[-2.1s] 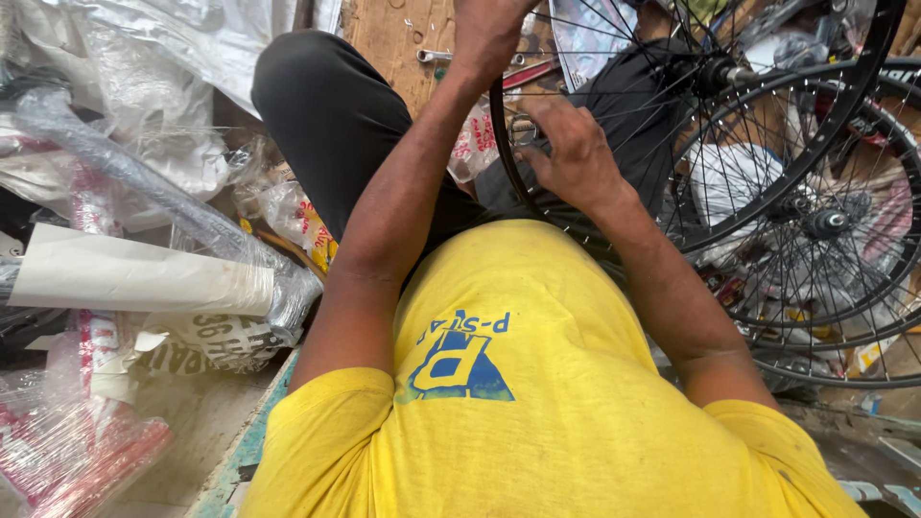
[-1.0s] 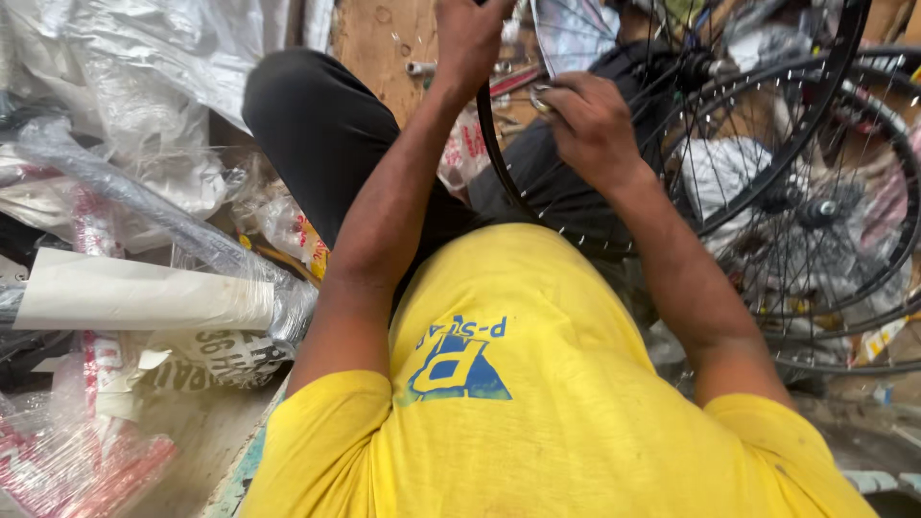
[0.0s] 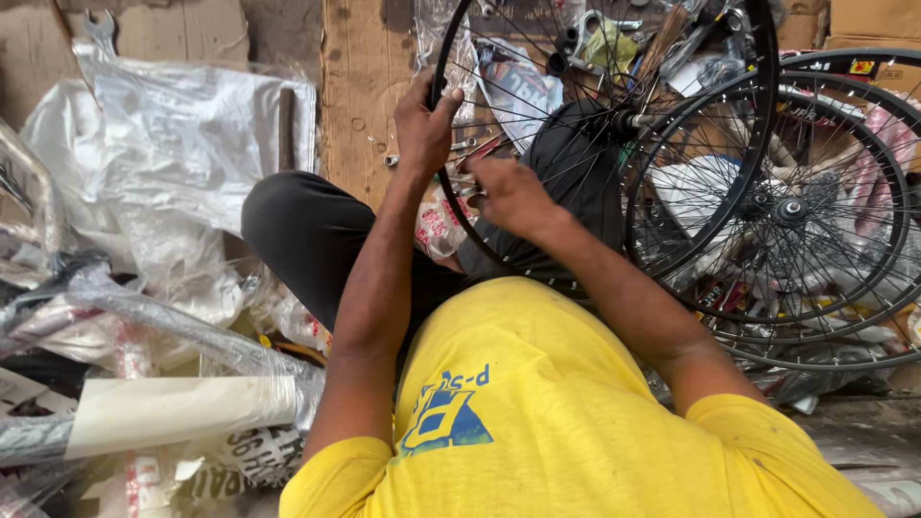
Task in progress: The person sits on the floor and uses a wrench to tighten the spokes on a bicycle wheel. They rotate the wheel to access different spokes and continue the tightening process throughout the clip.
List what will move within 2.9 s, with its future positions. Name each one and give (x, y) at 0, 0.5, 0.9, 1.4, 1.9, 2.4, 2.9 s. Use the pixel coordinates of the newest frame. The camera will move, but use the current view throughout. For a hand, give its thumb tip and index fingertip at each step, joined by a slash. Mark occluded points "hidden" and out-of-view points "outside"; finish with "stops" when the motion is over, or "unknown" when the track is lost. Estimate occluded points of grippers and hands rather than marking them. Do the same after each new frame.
small round metal spoke wrench: (469, 184) (471, 194) (467, 195) (475, 186) (480, 179) (474, 183) (474, 154)
left hand: (458, 90)/(449, 77) (464, 96)/(454, 101) (459, 97)/(452, 97) (432, 90)/(439, 109) (434, 100)/(443, 115) (439, 105)/(444, 116) (440, 105)/(447, 113)
right hand: (479, 196)/(478, 180) (488, 201)/(484, 185) (478, 206)/(477, 184) (475, 205)/(461, 162) (473, 180)/(482, 168) (469, 184)/(477, 177) (481, 163)/(481, 162)

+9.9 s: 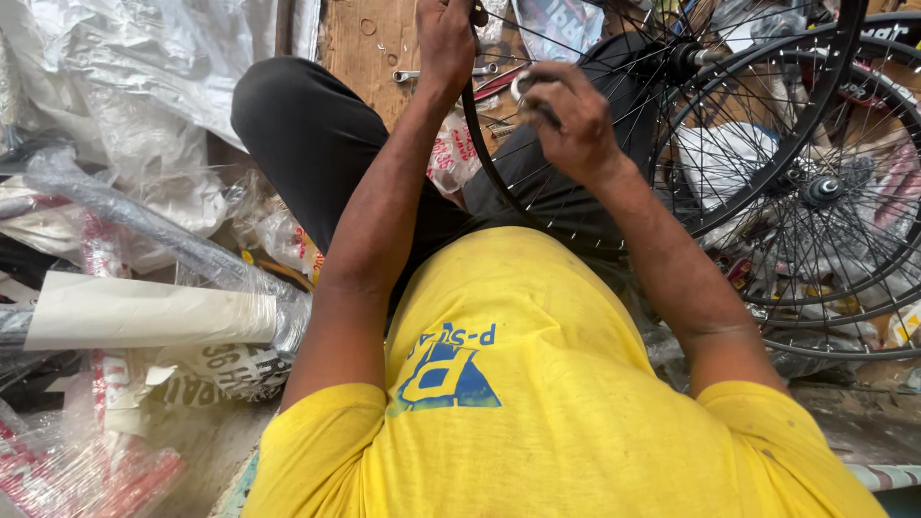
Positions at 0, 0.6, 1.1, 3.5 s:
small round metal spoke wrench: (522, 86) (499, 97) (484, 121) (485, 133)
left hand: outside/(481, 14) outside/(480, 17) (472, 1)/(479, 18) (478, 74)/(479, 80)
right hand: (513, 117)/(521, 101) (507, 93)/(502, 86) (506, 132)/(508, 120) (487, 145)/(480, 112)

